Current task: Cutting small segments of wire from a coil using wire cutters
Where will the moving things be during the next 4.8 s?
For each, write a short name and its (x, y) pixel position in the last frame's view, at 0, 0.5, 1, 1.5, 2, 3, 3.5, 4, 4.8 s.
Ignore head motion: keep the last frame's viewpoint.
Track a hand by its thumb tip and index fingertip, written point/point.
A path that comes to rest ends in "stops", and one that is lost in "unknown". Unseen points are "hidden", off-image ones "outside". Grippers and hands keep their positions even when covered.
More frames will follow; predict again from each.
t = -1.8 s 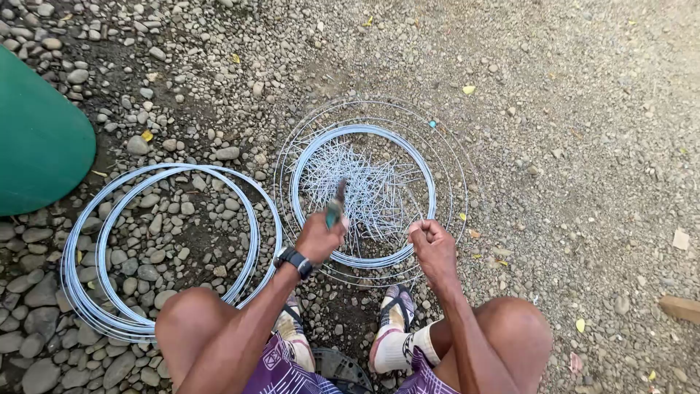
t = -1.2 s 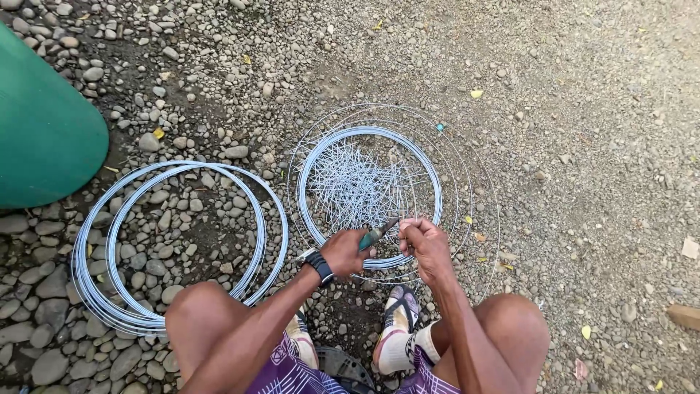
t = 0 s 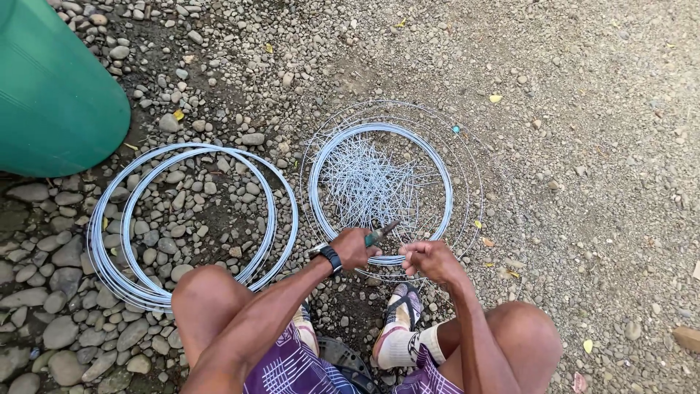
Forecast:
green-handled wire cutters: (377, 234) (377, 244) (382, 229) (377, 245) (387, 235) (315, 209) (324, 208) (321, 207) (361, 209)
short bent wire piece: hidden hidden hidden hidden hidden hidden hidden (412, 182) (426, 239)
left hand: (377, 254)/(369, 251) (371, 260)/(366, 255) (376, 249)/(369, 246) (373, 266)/(362, 263) (405, 243)/(401, 246) (331, 204)/(337, 216) (337, 209)/(344, 222) (342, 218)/(342, 219) (379, 229)/(372, 226)
right hand: (407, 255)/(400, 253) (409, 265)/(403, 273) (420, 246)/(411, 247) (427, 228)/(420, 223) (421, 222)/(418, 203) (392, 221)/(392, 225) (392, 194)/(389, 193) (418, 170)/(412, 171) (392, 236)/(380, 227)

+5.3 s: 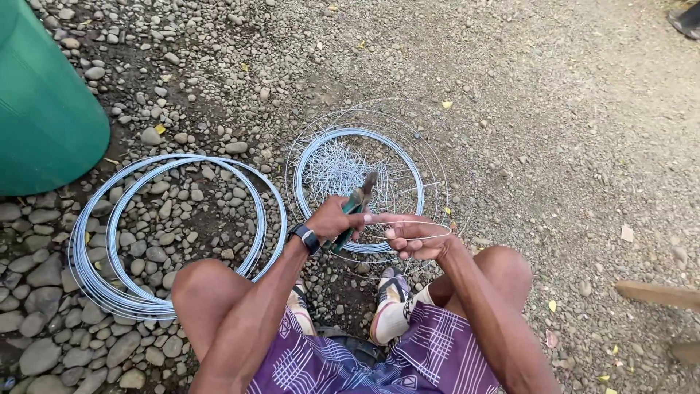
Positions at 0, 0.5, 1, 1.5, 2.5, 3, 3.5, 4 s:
green-handled wire cutters: (358, 201) (361, 204) (351, 199) (334, 192) (344, 197) (344, 197) (328, 194) (312, 187)
short bent wire piece: (421, 230) (414, 224) (413, 195) (414, 189) (365, 208) (364, 207) (380, 198) hidden
left hand: (370, 219)/(362, 221) (374, 217)/(365, 222) (366, 210)/(357, 220) (349, 199)/(345, 204) (367, 207)/(359, 208) (367, 217)/(357, 211) (344, 197)/(342, 205) (328, 187)/(327, 197)
right hand: (390, 233)/(370, 218) (402, 221)/(391, 195) (423, 197)/(415, 182) (421, 172)/(410, 166) (371, 171)/(366, 177) (373, 179)/(367, 176) (386, 185)/(380, 177) (368, 204)/(367, 203)

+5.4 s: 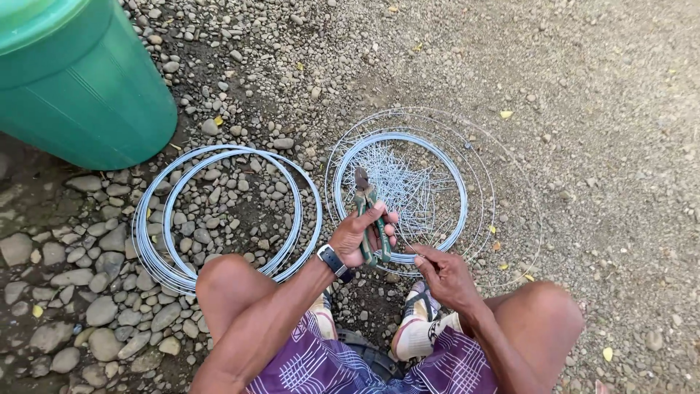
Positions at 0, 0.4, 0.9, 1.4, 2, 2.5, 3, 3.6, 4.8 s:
green-handled wire cutters: (367, 210) (374, 218) (390, 236) (339, 189) (396, 223) (404, 228) (406, 232) (404, 234) (399, 225)
long loosely looped wire strand: (421, 195) (433, 192) (433, 192) (412, 199) (424, 191) (424, 183) (422, 177) (415, 184) (417, 182)
left hand: (382, 205)/(384, 213) (387, 217)/(387, 228) (402, 248)/(393, 263) (355, 190)/(359, 198) (389, 245)/(385, 244) (400, 247)/(393, 248) (404, 248)/(396, 249) (409, 253)/(400, 251) (386, 242)/(391, 232)
right hand: (415, 261)/(408, 248) (434, 253)/(455, 232) (436, 252)/(469, 223) (433, 233)/(424, 223) (430, 215)/(425, 208) (435, 218)/(432, 213) (434, 222)/(429, 217) (430, 228)/(429, 224) (427, 233)/(421, 228)

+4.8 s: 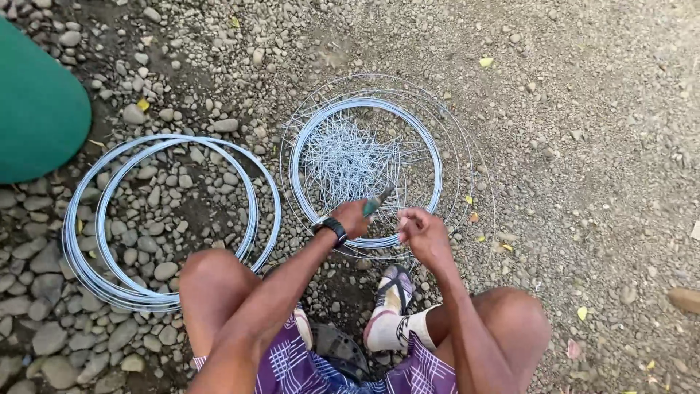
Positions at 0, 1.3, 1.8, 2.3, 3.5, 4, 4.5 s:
green-handled wire cutters: (375, 204) (327, 203) (356, 229) (344, 204) (377, 218) (374, 219) (374, 230)
long loosely looped wire strand: (386, 167) (395, 178) (390, 172) (376, 176) (383, 176) (393, 175) (393, 180)
left hand: (362, 224)/(367, 211) (341, 200)/(343, 209) (369, 239)/(359, 254) (353, 221)/(353, 220) (380, 239)/(369, 235) (380, 237)/(372, 236) (380, 246)/(371, 254)
right hand: (403, 222)/(396, 215) (399, 235)/(410, 224) (406, 239)/(427, 209) (419, 212)/(419, 205) (401, 209)/(400, 212) (396, 207)/(393, 212) (400, 217)/(394, 223)

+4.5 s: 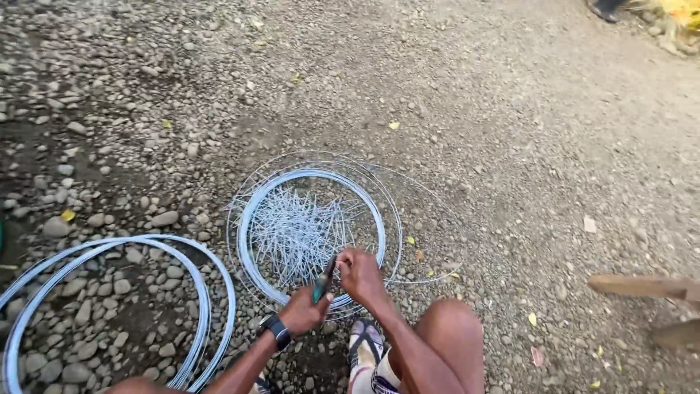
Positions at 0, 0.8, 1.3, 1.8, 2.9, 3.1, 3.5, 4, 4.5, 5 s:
green-handled wire cutters: (323, 283) (329, 279) (326, 261) (336, 288) (277, 252) (265, 255) (255, 266) (251, 274) (281, 265) (270, 220)
long loosely looped wire strand: (328, 232) (321, 243) (324, 251) (331, 259) (333, 271) (316, 261) (291, 267) (289, 264) (316, 241) (302, 242)
left hand: (331, 297)/(325, 308) (323, 297)/(316, 290) (326, 280)/(318, 270) (351, 282)/(348, 292) (283, 235)/(291, 241) (271, 237)/(279, 244) (258, 247)/(266, 253) (257, 260)/(274, 255) (296, 266)/(299, 277) (288, 216)/(288, 215)
right hand: (342, 264)/(338, 271) (359, 280)/(358, 287) (351, 252)/(345, 250) (343, 248)/(337, 215) (322, 278)/(318, 259) (326, 278)/(324, 258) (316, 285)/(326, 303) (313, 275)/(301, 265) (377, 228)/(367, 216) (374, 258)/(366, 242)

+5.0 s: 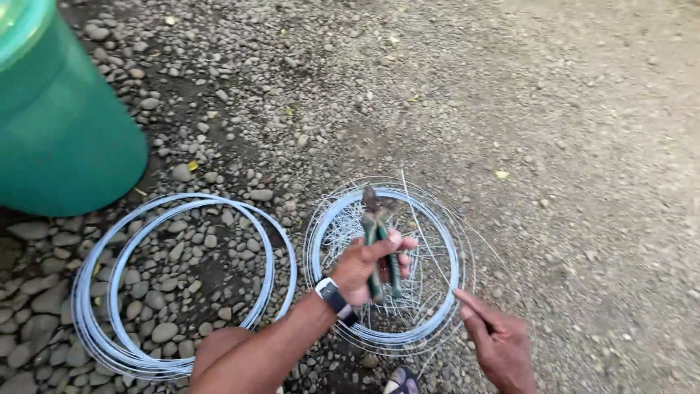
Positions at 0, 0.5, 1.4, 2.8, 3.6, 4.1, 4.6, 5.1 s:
green-handled wire cutters: (376, 236) (372, 252) (355, 267) (373, 278) (399, 289) (382, 298) (386, 304) (403, 329)
long loosely looped wire strand: (392, 267) (405, 265) (406, 272) (404, 284) (399, 282) (400, 281) (402, 286) (383, 268)
left hand: (395, 239)/(393, 238) (386, 251)/(392, 262) (372, 288)/(368, 302) (378, 296)/(373, 287) (397, 310)/(385, 307) (397, 316)/(382, 324) (379, 319)/(374, 317) (407, 357)/(405, 356)
right hand: (462, 314)/(458, 292) (431, 329)/(427, 317) (456, 317)/(461, 311) (451, 286)/(448, 284) (428, 284)/(425, 283) (432, 312)/(431, 318) (458, 321)/(471, 343) (475, 276)/(471, 254)

